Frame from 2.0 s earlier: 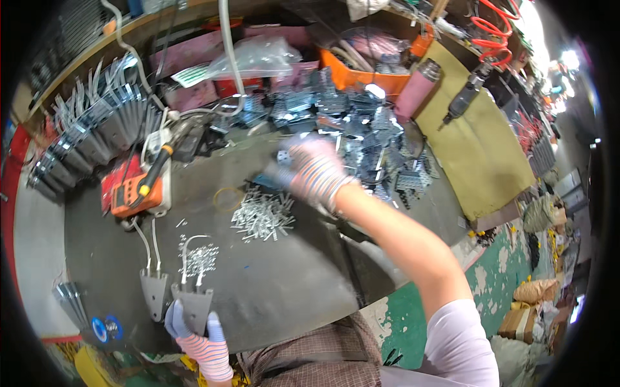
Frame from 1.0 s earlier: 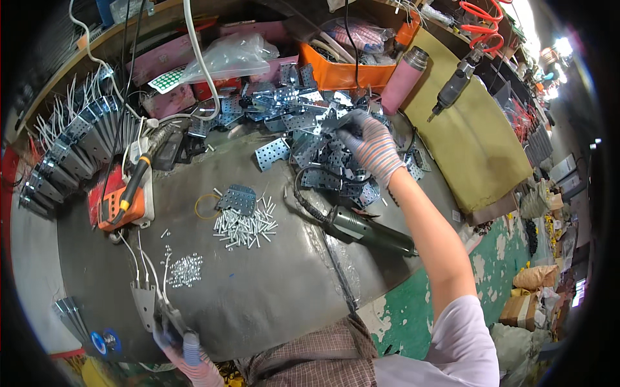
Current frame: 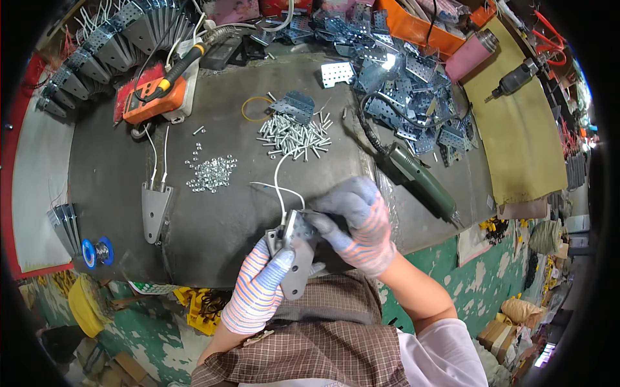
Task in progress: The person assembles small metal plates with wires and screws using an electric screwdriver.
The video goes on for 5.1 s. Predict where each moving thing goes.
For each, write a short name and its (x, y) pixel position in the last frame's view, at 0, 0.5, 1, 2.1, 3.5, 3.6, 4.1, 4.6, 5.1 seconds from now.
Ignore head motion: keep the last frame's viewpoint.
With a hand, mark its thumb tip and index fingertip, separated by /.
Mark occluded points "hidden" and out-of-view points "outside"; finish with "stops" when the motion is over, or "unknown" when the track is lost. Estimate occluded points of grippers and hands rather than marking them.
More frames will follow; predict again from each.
grey tapered metal plate with white wires: (294, 261) (287, 256) (259, 245) (283, 251) (277, 247) (279, 248) (302, 257) (286, 256) (311, 249)
perforated blue metal bracket: (298, 227) (281, 217) (245, 208) (275, 207) (310, 207) (310, 207) (316, 199) (279, 215) (304, 210)
small silver screw: hidden hidden (304, 184) (283, 227) hidden hidden hidden hidden (332, 218)
left hand: (286, 250)/(295, 227) (272, 231)/(286, 220) (236, 225)/(250, 211) (270, 228)/(274, 216) (249, 218)/(276, 212) (250, 217)/(277, 211) (294, 234)/(301, 220) (270, 229)/(286, 221) (300, 228)/(305, 218)
right hand: (313, 219)/(321, 205) (301, 203)/(310, 189) (312, 193)/(320, 187) (293, 229)/(292, 215) (372, 192)/(379, 184) (363, 199)/(370, 194) (337, 202)/(344, 194) (352, 194)/(359, 181) (345, 226)/(347, 214)

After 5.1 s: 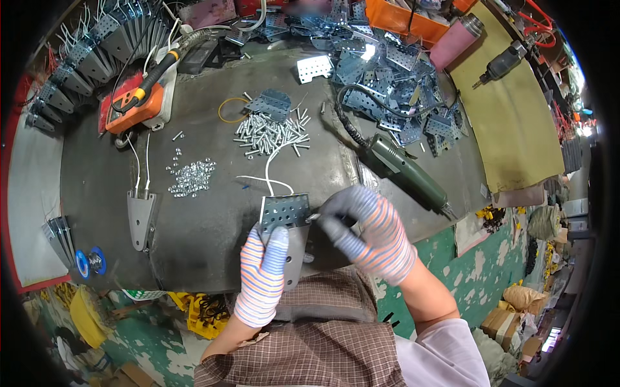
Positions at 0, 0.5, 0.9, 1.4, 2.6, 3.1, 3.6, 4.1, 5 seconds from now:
grey tapered metal plate with white wires: (294, 250) (288, 218) (288, 220) (328, 216) (407, 220) (322, 240) (316, 242) (314, 239) (300, 253)
perforated blue metal bracket: (286, 210) (292, 205) (291, 203) (332, 191) (406, 188) (296, 216) (297, 215) (299, 213) (296, 224)
green electric screwdriver: (407, 172) (407, 172) (407, 172) (407, 172) (407, 172) (407, 172) (407, 172) (407, 172) (425, 210)
small silver screw: (312, 218) (246, 250) (252, 243) (277, 231) hidden hidden hidden hidden hidden
left hand: (281, 229)/(286, 218) (295, 235)/(288, 217) (296, 226)/(288, 206) (325, 225)/(317, 202) (259, 141)/(257, 133) (274, 217)/(261, 216) (275, 220)/(265, 218) (291, 238)/(268, 221) (294, 250)/(283, 242)
right hand: (326, 225)/(328, 212) (299, 249)/(297, 226) (324, 229)/(327, 210) (332, 228)/(343, 212) (405, 242)/(421, 191) (336, 267)/(324, 206) (325, 265)/(318, 208) (318, 273)/(315, 222) (452, 204)/(434, 173)

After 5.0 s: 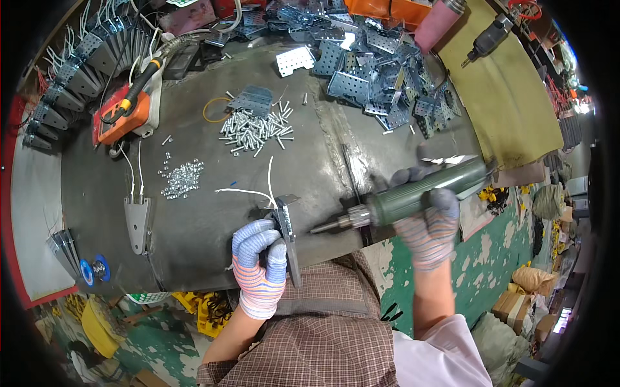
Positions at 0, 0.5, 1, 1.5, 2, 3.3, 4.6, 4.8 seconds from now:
grey tapered metal plate with white wires: (291, 247) (288, 250) (301, 247) (305, 248) (302, 251) (300, 249) stops
perforated blue metal bracket: (285, 218) (282, 219) (296, 218) (302, 217) (295, 220) (292, 218) stops
green electric screwdriver: (415, 194) (385, 211) (392, 205) (395, 201) (392, 203) stops
left hand: (284, 244)/(273, 236) (279, 247)/(269, 238) (298, 247)/(289, 233) (189, 200)/(180, 198) (266, 248)/(271, 238) (279, 244)/(283, 237) (280, 247)/(275, 243) (280, 247)/(275, 242)
right hand: (443, 187)/(422, 156) (409, 197)/(395, 173) (414, 192)/(397, 165) (419, 189)/(400, 161) (416, 190)/(399, 163) (412, 194)/(399, 167) (416, 193)/(405, 168) (415, 193)/(405, 168)

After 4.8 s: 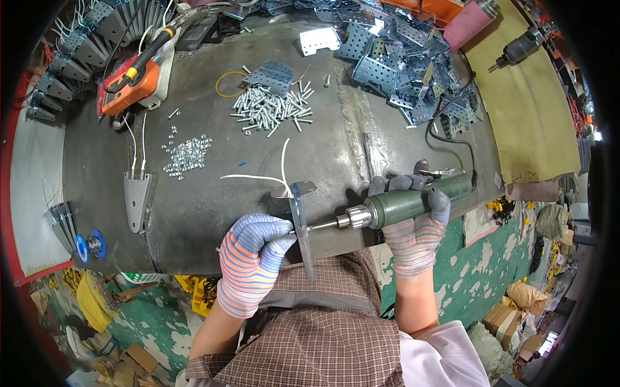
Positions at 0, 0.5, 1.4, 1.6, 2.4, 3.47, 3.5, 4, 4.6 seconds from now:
grey tapered metal plate with white wires: (303, 240) (304, 242) (296, 243) (286, 242) (311, 208) (301, 207) (301, 207) (296, 210) (309, 228)
perforated blue metal bracket: (298, 205) (299, 206) (285, 212) (292, 215) (317, 247) (306, 245) (306, 245) (301, 248) (320, 244)
green electric screwdriver: (407, 203) (409, 207) (405, 202) (421, 203) (420, 208) (415, 211) (415, 211) (413, 214) (470, 177)
left hand: (288, 236)/(283, 230) (291, 236)/(285, 231) (299, 257)/(272, 225) (300, 272)/(278, 243) (206, 182)/(203, 170) (287, 236)/(286, 227) (287, 237)/(287, 227) (289, 240)/(283, 233) (295, 228)/(307, 203)
right hand: (436, 194)/(428, 165) (443, 201)/(433, 167) (429, 195)/(422, 163) (453, 200)/(443, 156) (449, 202)/(428, 165) (444, 205)/(432, 170) (444, 205)/(434, 172) (445, 210)/(436, 175) (485, 179)/(459, 145)

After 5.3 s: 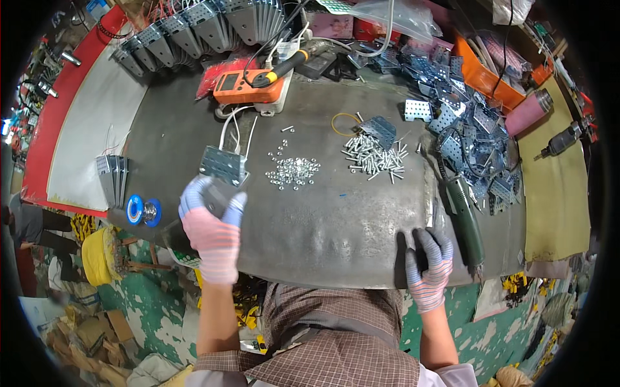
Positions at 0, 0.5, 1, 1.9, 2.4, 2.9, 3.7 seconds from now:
grey tapered metal plate with white wires: (219, 189) (188, 187) (182, 187) stops
grey tapered metal plate with white wires: (242, 180) (242, 180) (226, 183) (320, 248) (326, 247) stops
perforated blue metal bracket: (223, 164) (190, 166) stops
shiny perforated metal bracket: (418, 110) (418, 110) (418, 110) (391, 223) (396, 184) (385, 108) (385, 108)
left hand: (243, 201)/(209, 184) (203, 189)/(179, 180) (234, 195)/(213, 172) (292, 242)/(298, 224) (285, 238)/(295, 222) (290, 240)/(303, 225) (291, 240)/(308, 224)
right hand: (415, 252)/(423, 232) (412, 248)/(415, 238) (406, 243)/(408, 232) (419, 213)/(411, 205) (425, 185)/(428, 178) (476, 100)/(482, 100) (438, 117)/(442, 106)

